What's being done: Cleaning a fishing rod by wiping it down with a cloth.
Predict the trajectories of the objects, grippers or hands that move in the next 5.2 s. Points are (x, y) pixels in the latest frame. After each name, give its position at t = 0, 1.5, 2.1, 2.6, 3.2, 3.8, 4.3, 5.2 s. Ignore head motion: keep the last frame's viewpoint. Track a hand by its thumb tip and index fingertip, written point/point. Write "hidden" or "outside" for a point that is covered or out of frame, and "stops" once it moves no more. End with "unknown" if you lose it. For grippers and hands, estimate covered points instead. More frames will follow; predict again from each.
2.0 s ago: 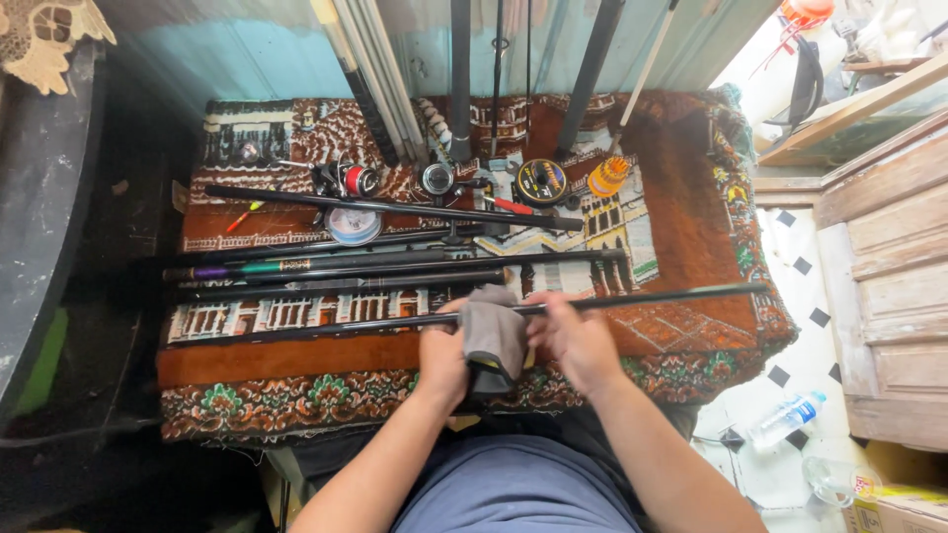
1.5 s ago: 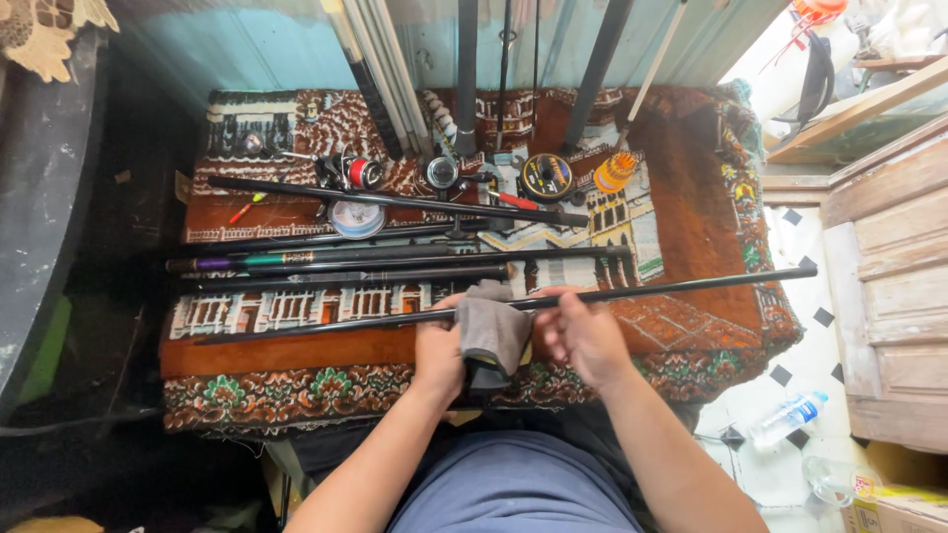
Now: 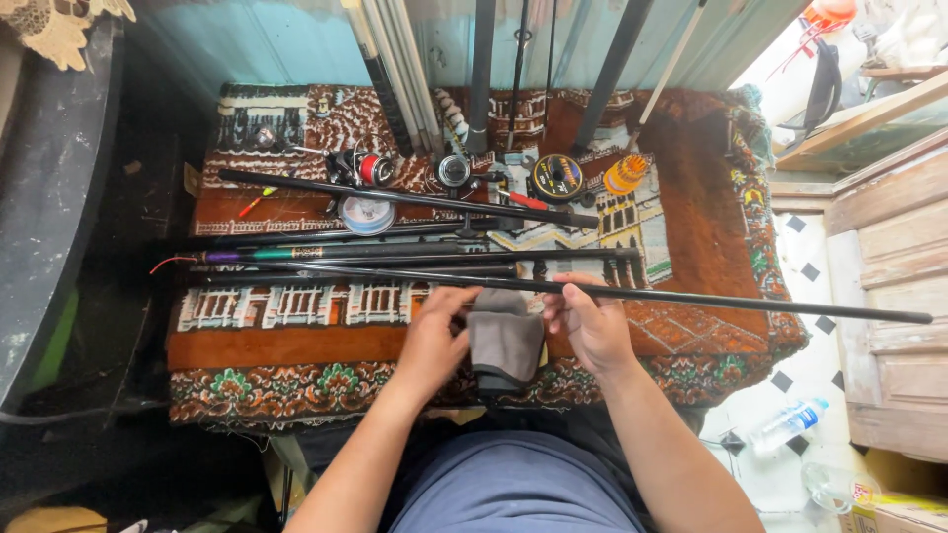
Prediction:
thin black fishing rod section: (570, 289) (448, 297) (423, 300) (464, 321) (462, 318) (439, 296) (410, 294) (434, 250)
left hand: (480, 326)/(483, 293) (444, 291)/(453, 283) (403, 292)/(415, 287) (449, 320)/(460, 310) (443, 318)/(455, 306) (445, 294)/(450, 281) (478, 295)/(485, 283) (476, 264)/(491, 259)
right hand: (567, 287)/(555, 277) (592, 281)/(558, 272) (688, 265)/(735, 287) (743, 289)/(760, 291) (737, 289)/(747, 288) (683, 287)/(689, 290) (646, 294)/(651, 294) (641, 333)/(640, 339)

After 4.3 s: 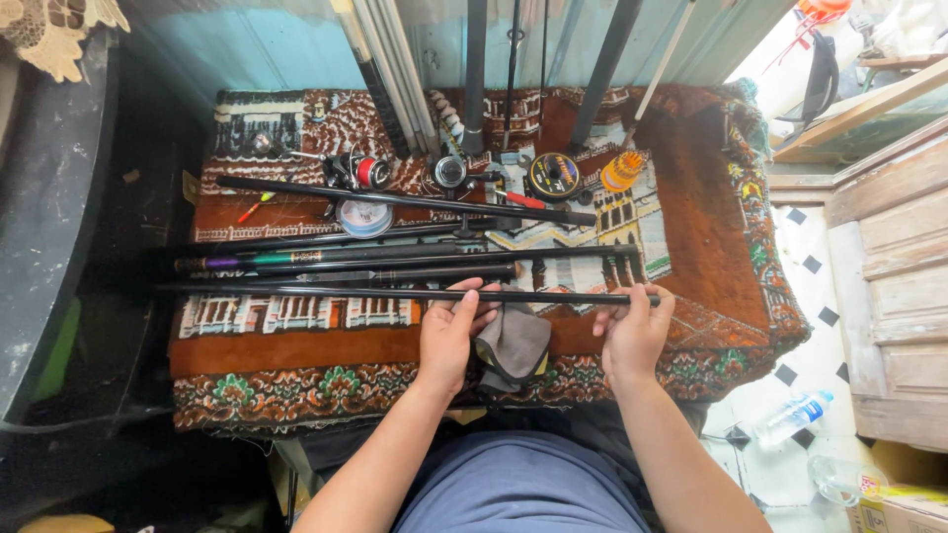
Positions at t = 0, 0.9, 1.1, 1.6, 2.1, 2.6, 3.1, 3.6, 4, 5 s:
thin black fishing rod section: (407, 293) (431, 250) (414, 225) (432, 204) (420, 203) (330, 208) (351, 282) (352, 286) (354, 281) (420, 294)
left hand: (475, 293)/(482, 281) (472, 263)/(487, 257) (473, 255)/(486, 248) (495, 256)/(509, 245) (473, 249)/(489, 231) (495, 271)/(498, 249) (482, 286)/(491, 272) (495, 295)/(497, 279) (456, 281)/(467, 263) (483, 293)/(493, 278)
right hand: (642, 288)/(647, 289) (638, 328)/(637, 334) (626, 340)/(623, 346) (622, 360)/(613, 371) (596, 340)/(587, 355) (579, 275)/(559, 302) (583, 272)/(572, 281) (585, 276)/(575, 284) (586, 278)/(576, 287) (575, 281)/(562, 284)

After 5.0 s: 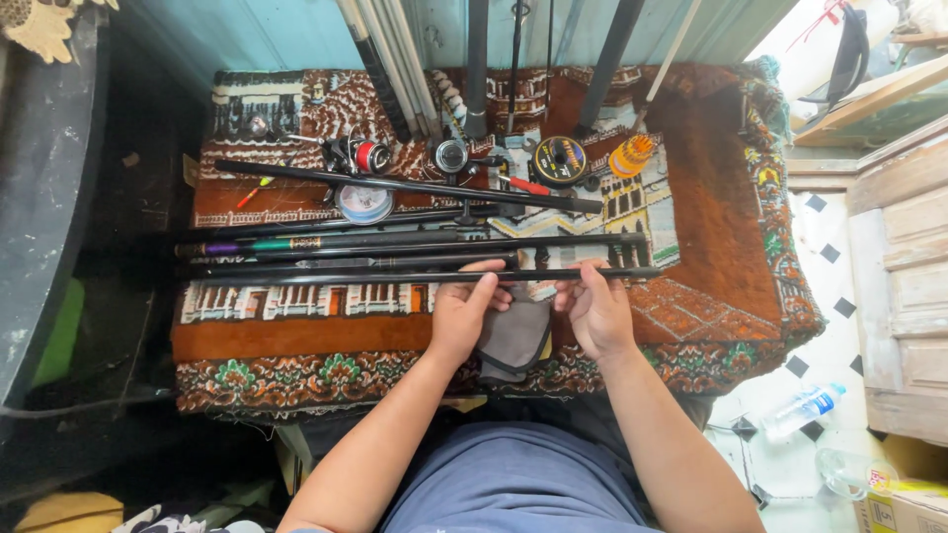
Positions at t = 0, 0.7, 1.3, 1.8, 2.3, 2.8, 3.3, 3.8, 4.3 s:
thin black fishing rod section: (427, 277) (444, 274) (493, 278) (518, 277) (545, 273) (560, 273) (586, 267) (610, 271) (627, 273)
left hand: (491, 276)/(501, 261) (500, 280)/(496, 263) (483, 275)/(494, 267) (481, 272)/(488, 264) (480, 272)/(487, 260) (474, 269)/(480, 259) (480, 275)/(491, 262) (472, 271)/(484, 259) (458, 269)/(485, 263)
right hand: (586, 264)/(572, 267) (565, 274)/(556, 267) (562, 273)/(555, 266) (559, 273)/(550, 266) (565, 264)/(551, 259) (554, 266)/(541, 258) (551, 269)/(547, 250) (555, 271)/(548, 258) (553, 273)/(548, 261)

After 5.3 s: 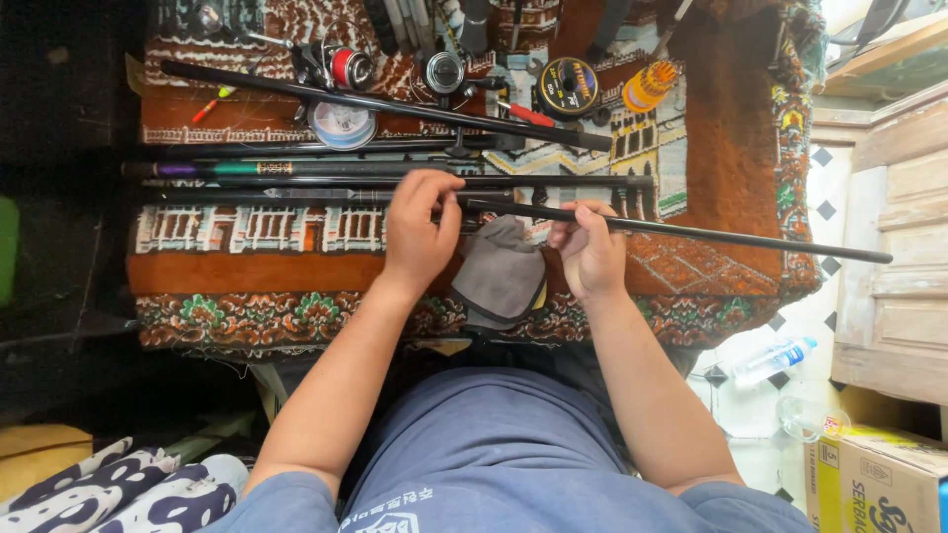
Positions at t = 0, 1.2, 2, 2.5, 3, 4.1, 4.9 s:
thin black fishing rod section: (677, 231) (693, 229) (691, 226) (691, 226) (692, 231) (716, 224) (733, 221)
thicker black fishing rod section: (407, 181) (364, 212) (296, 212) (280, 222) (270, 211) (285, 223) (300, 219)
left hand: (450, 192)/(465, 184) (414, 209)/(428, 192) (444, 224)/(453, 202) (467, 229)/(455, 211) (433, 204)/(443, 190) (504, 229)/(501, 213) (533, 228)/(533, 209)
right hand: (579, 208)/(566, 208) (573, 212)/(562, 213) (577, 211)/(565, 211) (579, 209)/(567, 210) (580, 209)/(567, 212) (568, 212)/(553, 215) (548, 219)/(539, 214)

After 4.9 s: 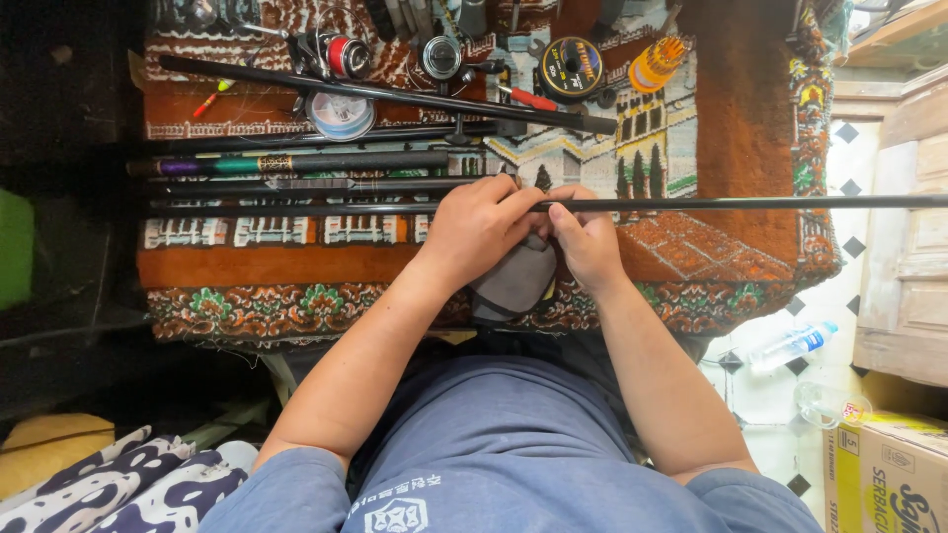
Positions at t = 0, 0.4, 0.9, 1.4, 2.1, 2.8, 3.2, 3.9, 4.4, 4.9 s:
thin black fishing rod section: (748, 203) (715, 188) (744, 171) (712, 194) (745, 211) (724, 185) (716, 205) (702, 203) (669, 202) (633, 210)
thicker black fishing rod section: (304, 210) (280, 199) (289, 203) (269, 209) (296, 212) (275, 222) (273, 212) (301, 224) (311, 225) (322, 219)
gray and yellow cloth: (517, 277) (508, 273) (549, 225) (538, 195) (541, 200) (581, 188) (563, 200) (597, 198) (567, 201) (562, 205)
left hand: (536, 214)/(537, 195) (512, 197)/(517, 182) (508, 191)/(511, 173) (507, 203)/(512, 190) (513, 209)/(524, 203) (502, 207)/(503, 197) (520, 212)/(518, 197) (523, 218)/(521, 201) stops
right hand: (553, 204)/(544, 200) (515, 268)/(519, 214) (575, 201)/(575, 175) (552, 222)/(565, 183) (541, 219)/(535, 199) (591, 182)/(596, 162) (562, 189)/(569, 164) (604, 194)/(613, 172) (569, 195)/(576, 170) (558, 203)/(566, 184)

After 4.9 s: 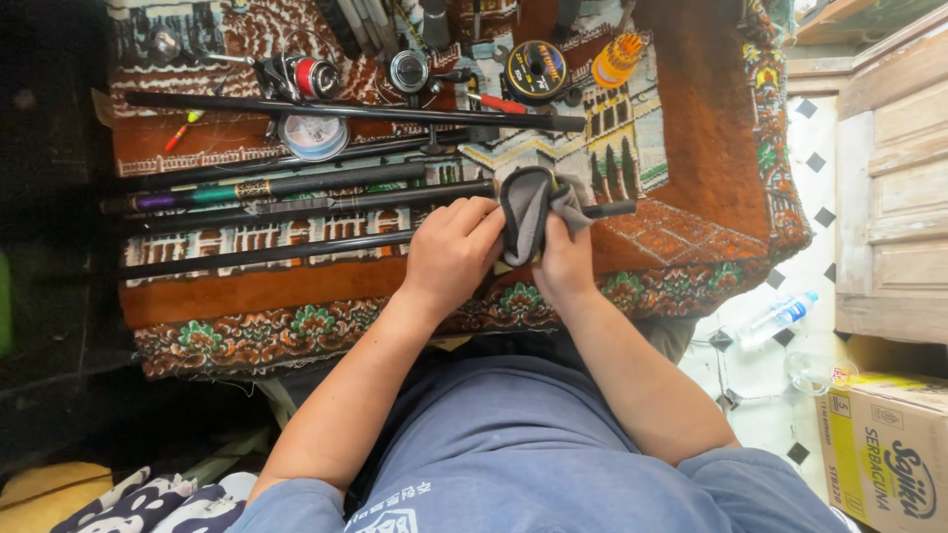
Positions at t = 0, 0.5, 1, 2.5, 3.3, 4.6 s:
thicker black fishing rod section: (304, 249) (312, 249) (324, 243) (342, 230) (370, 201) (381, 240)
gray and yellow cloth: (538, 213) (545, 217) (592, 208) (590, 216) (606, 230) (587, 207)
left hand: (507, 226)/(505, 210) (509, 230)/(503, 216) (511, 223)/(509, 208) (425, 219)/(431, 201) (466, 187)/(476, 182) (528, 222)/(533, 216)
right hand: (537, 209)/(543, 190) (541, 209)/(546, 186) (584, 194)/(600, 182) (570, 203)/(584, 189) (632, 222)/(626, 201) (590, 194)/(570, 188)

